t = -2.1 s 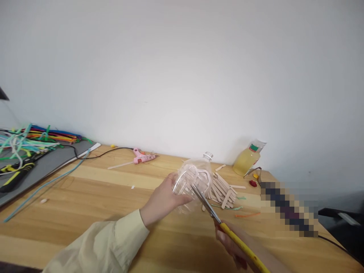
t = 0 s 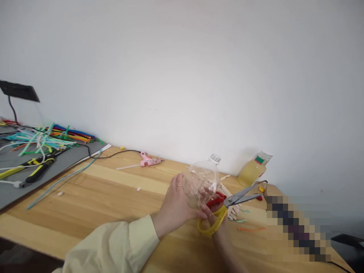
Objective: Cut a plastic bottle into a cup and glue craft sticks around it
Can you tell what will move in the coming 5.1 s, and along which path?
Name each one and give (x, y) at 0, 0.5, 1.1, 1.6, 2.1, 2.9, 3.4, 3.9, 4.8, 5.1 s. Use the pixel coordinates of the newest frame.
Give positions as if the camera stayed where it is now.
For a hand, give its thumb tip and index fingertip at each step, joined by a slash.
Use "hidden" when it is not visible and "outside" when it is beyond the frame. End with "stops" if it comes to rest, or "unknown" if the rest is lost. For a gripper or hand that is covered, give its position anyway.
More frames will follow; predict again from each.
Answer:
clear plastic bottle: (201, 182) (201, 185) (200, 191) (187, 174) (189, 182) (190, 191) (190, 194) (191, 191) (143, 140) (147, 143)
scissors with yellow and red handles: hidden (222, 207) (232, 206) (238, 227) (241, 233) (244, 243) (248, 247) (246, 246) (157, 200) (149, 200)
left hand: (206, 217)/(182, 174) (206, 212)/(184, 175) (197, 213)/(195, 180) (181, 184)/(177, 169) (177, 181)/(182, 178) (175, 180)/(186, 180) (176, 180)/(188, 181) (179, 181)/(187, 179) (128, 148)/(142, 142) (134, 150)/(147, 144)

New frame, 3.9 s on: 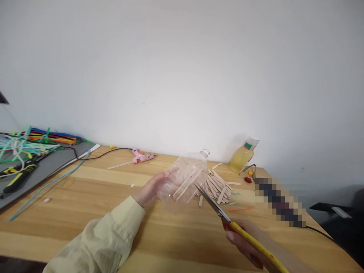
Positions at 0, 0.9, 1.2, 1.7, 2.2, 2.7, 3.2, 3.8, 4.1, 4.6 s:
clear plastic bottle: (183, 180) (129, 135) (134, 138) (144, 146) (162, 159) (170, 167) (174, 170) (185, 187) (190, 197) (189, 195)
scissors with yellow and red handles: (230, 224) (151, 192) (147, 192) stops
dark utility knife: hidden hidden hidden hidden hidden hidden (320, 270) (295, 251) (278, 261) (262, 268)
left hand: (170, 172)/(179, 170) (113, 144)/(129, 137) (119, 146)/(134, 139) (125, 151)/(144, 147) (150, 172)/(164, 161) (161, 181)/(166, 164) (166, 180)/(170, 167) (177, 202)/(177, 183) (187, 215)/(178, 191) (184, 221)/(175, 188)
right hand: (217, 229)/(234, 239) (152, 199)/(156, 197) (143, 191)/(150, 192) (157, 208)/(163, 207) (184, 231)/(181, 229) outside outside (299, 259)/(291, 249) (267, 254)/(262, 254) (256, 268)/outside

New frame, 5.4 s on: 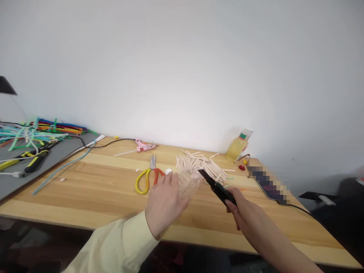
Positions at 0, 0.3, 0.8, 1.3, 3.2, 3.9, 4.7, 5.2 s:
dark utility knife: (218, 190) (217, 183) (213, 185) (210, 184) (193, 182) (195, 179) (198, 181) (200, 188)
left hand: (184, 197)/(180, 175) (190, 201)/(180, 171) (176, 189)/(174, 165) (180, 201)/(179, 176) (186, 200)/(180, 184) (183, 197)/(182, 182) (180, 199)/(178, 172) (184, 201)/(179, 176)
right hand: (228, 201)/(221, 197) (224, 194)/(220, 189) (220, 194)/(216, 198) (218, 191)/(215, 201) (212, 190)/(200, 190) (210, 185)/(206, 190) (210, 199)/(203, 193) (220, 210)/(204, 199)

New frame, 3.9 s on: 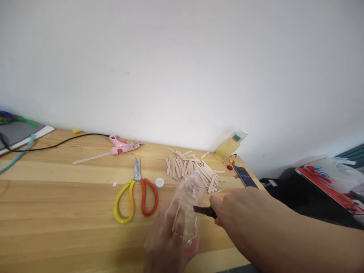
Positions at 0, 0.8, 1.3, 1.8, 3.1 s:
clear plastic bottle: (185, 206) (189, 206) (192, 208) (192, 208) (194, 206)
left hand: (184, 223)/(184, 208) (180, 225)/(177, 192) (184, 226)/(178, 195) (184, 227)/(179, 192) (189, 226)/(185, 193)
right hand: (224, 214)/(224, 227) (220, 227)/(210, 218) (230, 237)/(209, 222) (233, 241)/(204, 213) (228, 243)/(214, 218)

